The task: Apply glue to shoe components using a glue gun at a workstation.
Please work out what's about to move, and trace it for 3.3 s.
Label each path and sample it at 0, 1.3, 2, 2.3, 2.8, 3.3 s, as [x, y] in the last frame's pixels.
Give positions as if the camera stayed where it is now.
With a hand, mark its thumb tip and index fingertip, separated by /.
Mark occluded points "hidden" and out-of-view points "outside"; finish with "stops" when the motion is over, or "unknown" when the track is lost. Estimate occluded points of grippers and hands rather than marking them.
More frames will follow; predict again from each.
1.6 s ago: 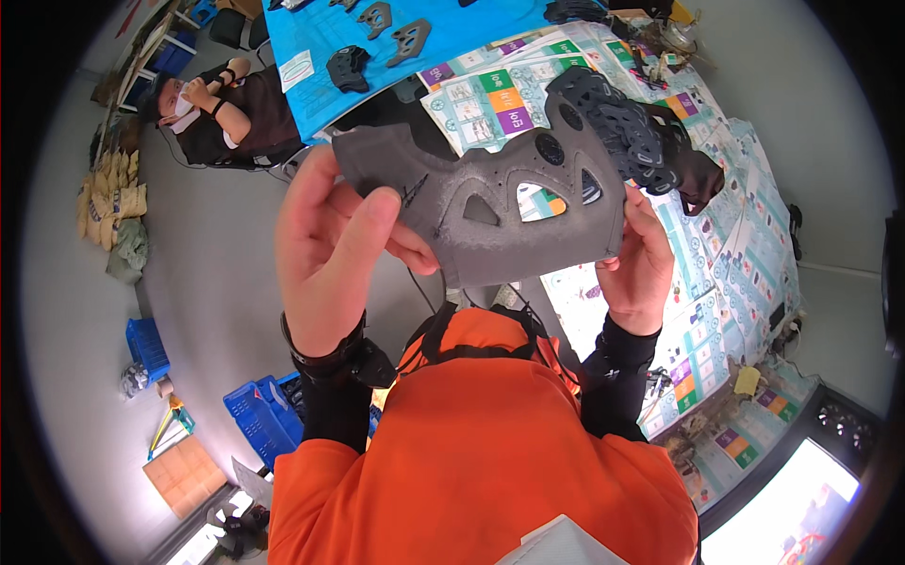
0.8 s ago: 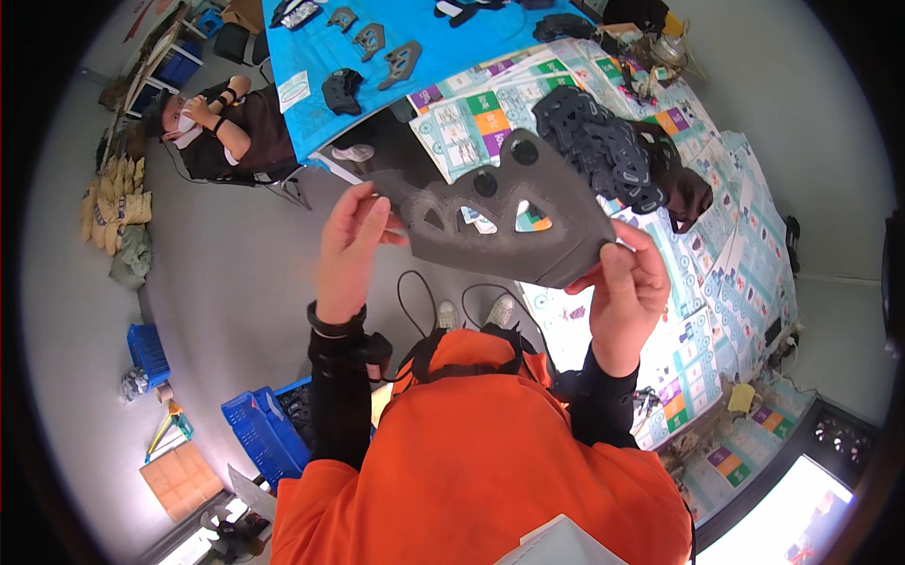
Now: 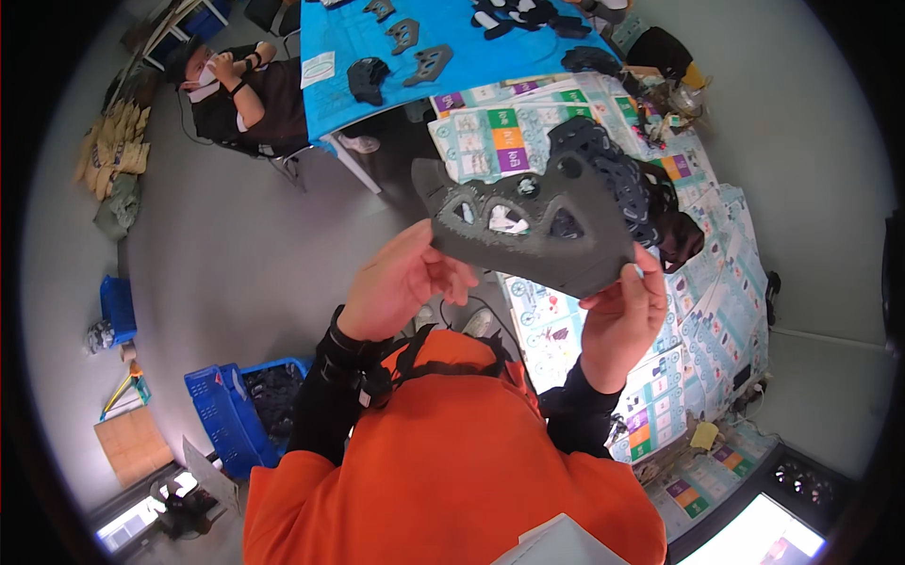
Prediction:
gray shoe panel with cutouts: [534, 227] [519, 253] [551, 265] [564, 264] [583, 281] [481, 182]
left hand: [420, 227]/[463, 242] [409, 244]/[433, 272] [442, 245]/[468, 272] [452, 244]/[490, 259] [479, 259]/[502, 287] [407, 222]/[421, 229]
right hand: [632, 268]/[628, 242] [483, 246]/[475, 234] [519, 256]/[515, 245] [523, 268]/[518, 256] [538, 267]/[535, 256] [572, 210]/[553, 189]

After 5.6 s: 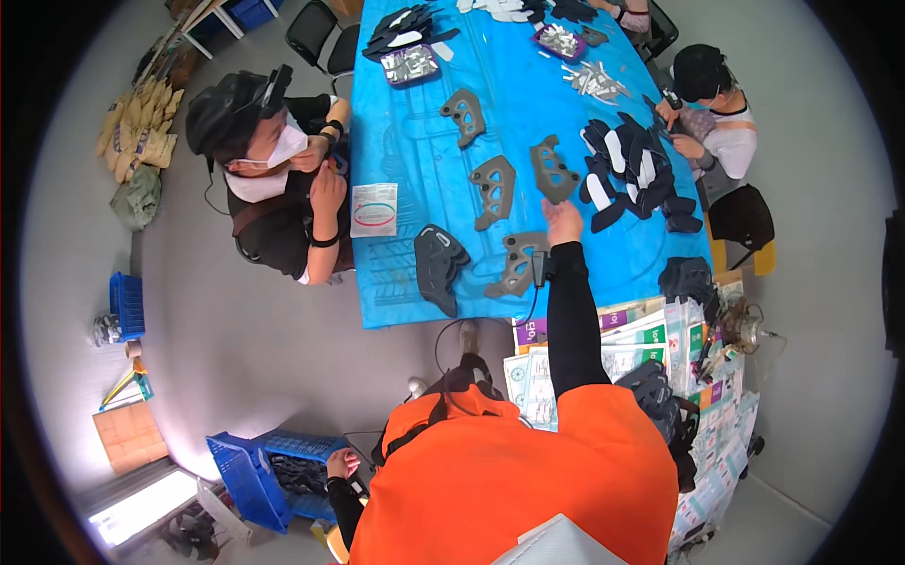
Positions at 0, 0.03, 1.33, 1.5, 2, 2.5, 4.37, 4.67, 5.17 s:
left hand: [342, 445]/[348, 446] [343, 449]/[348, 449] [332, 417]/[338, 415] [338, 423]/[343, 419] [382, 418]/[383, 417] [366, 428]/[370, 425] [622, 386]/[620, 381] [641, 403]/[642, 396] [627, 420]/[636, 410]
right hand: [564, 203]/[562, 197] [558, 204]/[555, 200] [516, 449]/[514, 442] [521, 464]/[518, 456] [527, 503]/[526, 497] [546, 541]/[545, 533] outside/[522, 559] [536, 563]/[542, 556] [557, 560]/[560, 553]

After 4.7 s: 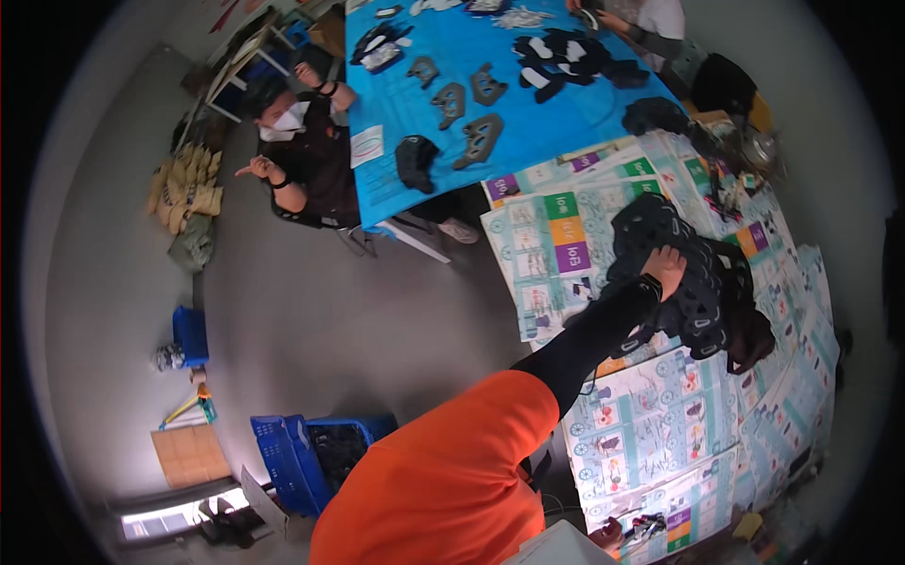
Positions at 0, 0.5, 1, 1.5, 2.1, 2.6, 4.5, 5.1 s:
gray shoe panel with cutouts: hidden hidden [656, 400] [628, 438] stops
left hand: [678, 273]/[677, 267] [669, 299]/[675, 283] [617, 416]/[641, 408] [598, 514]/[607, 506] [577, 518]/[580, 513] [569, 525]/[564, 514] [555, 523]/[556, 519] [542, 533]/[548, 529]
right hand: [603, 531]/[610, 522] [629, 525]/[632, 513] [636, 512]/[642, 500] [616, 518]/[636, 506] [597, 524]/[610, 509] [586, 532]/[598, 519] [579, 548]/[586, 526] [567, 559]/[572, 540]

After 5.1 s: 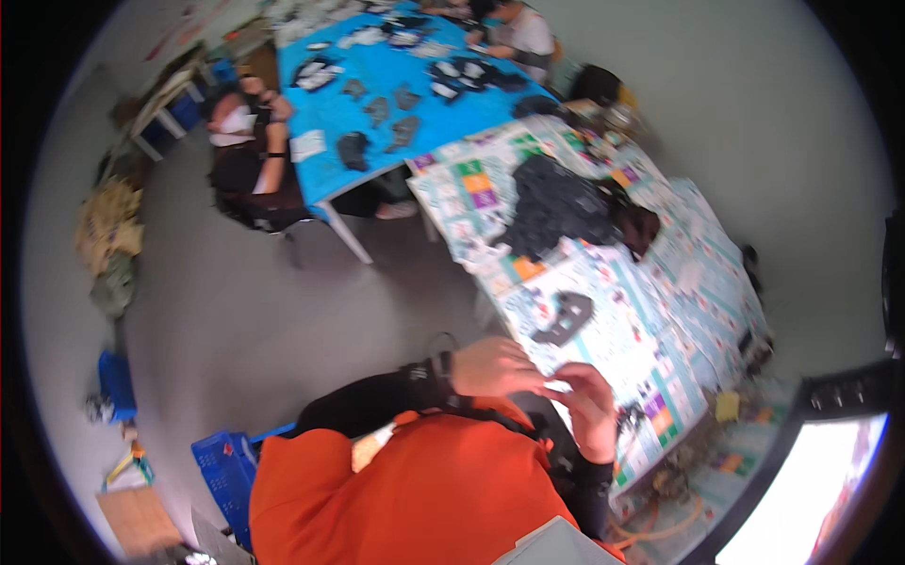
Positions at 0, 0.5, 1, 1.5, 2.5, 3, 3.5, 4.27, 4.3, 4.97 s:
gray shoe panel with cutouts: [567, 318] [567, 318] [567, 318] [567, 318] [567, 318] [567, 318] [598, 338] [618, 330] [619, 332] [600, 353]
glue spray gun with orange hose: [628, 422] [628, 422] [628, 422] [628, 422] [628, 422] [616, 425] [617, 424] [642, 402] [643, 407] [624, 432]
left hand: [531, 389]/[536, 381] [520, 399]/[524, 392] [514, 392]/[516, 389] [512, 386]/[513, 384] [490, 350]/[489, 331] [527, 334]/[522, 323] [543, 351]/[544, 341] [571, 336]/[575, 336] [574, 340]/[578, 340] [505, 315]/[499, 304]
right hand: [570, 397]/[563, 373] [567, 398]/[558, 379] [566, 393]/[559, 377] [558, 386]/[547, 369] [562, 429]/[571, 429] [601, 448]/[621, 436] [600, 448]/[614, 438] [622, 434]/[622, 419] [623, 438]/[623, 423] [610, 442]/[624, 437]

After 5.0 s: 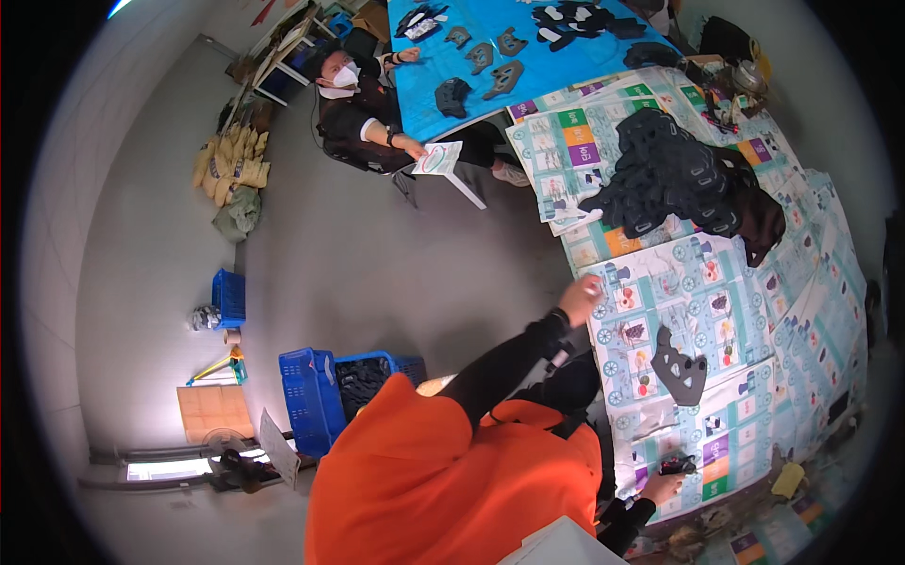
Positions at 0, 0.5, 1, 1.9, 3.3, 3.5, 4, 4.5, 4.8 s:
white N95 mask packet: [437, 158] [437, 158] [398, 171] [256, 190] [177, 286] [169, 294] [158, 317] [160, 334] [160, 340]
left hand: [597, 294]/[595, 280] [424, 199]/[435, 205] [436, 191]/[443, 194] [324, 226]/[332, 229] [224, 303]/[230, 301] [212, 314]/[217, 310] [196, 328]/[201, 326] [192, 344]/[196, 341] [188, 352]/[191, 349]
right hand: [662, 470]/[679, 471] [673, 463]/[679, 461] [563, 261]/[568, 253] [349, 206]/[350, 204] [230, 269]/[232, 273] [219, 279]/[220, 282] [198, 299]/[199, 302] [194, 320]/[195, 323] [189, 330]/[191, 333]

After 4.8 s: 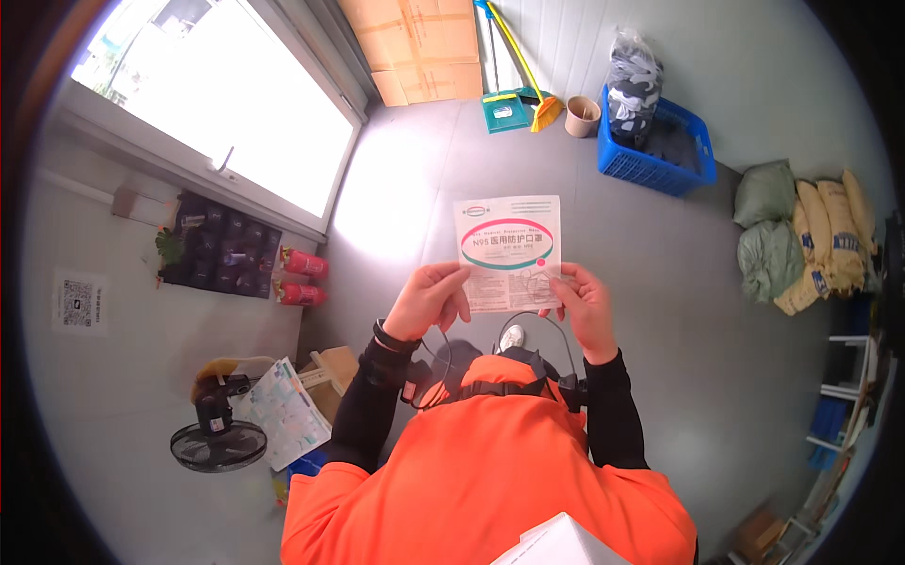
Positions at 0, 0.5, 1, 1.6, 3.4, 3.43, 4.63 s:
white N95 mask packet: [508, 253] [553, 159] [579, 133] [583, 132] hidden hidden hidden
left hand: [464, 270]/[479, 276] [477, 160]/[483, 162] [373, 227]/[377, 232] [464, 238]/[467, 246] [616, 357]/[615, 353] [619, 360]/[616, 355] [565, 531]/[564, 524]
right hand: [555, 281]/[548, 272] [579, 174]/[577, 173] [596, 141]/[598, 141] [591, 137]/[594, 142] [395, 396]/[398, 393] [394, 412]/[397, 409] outside

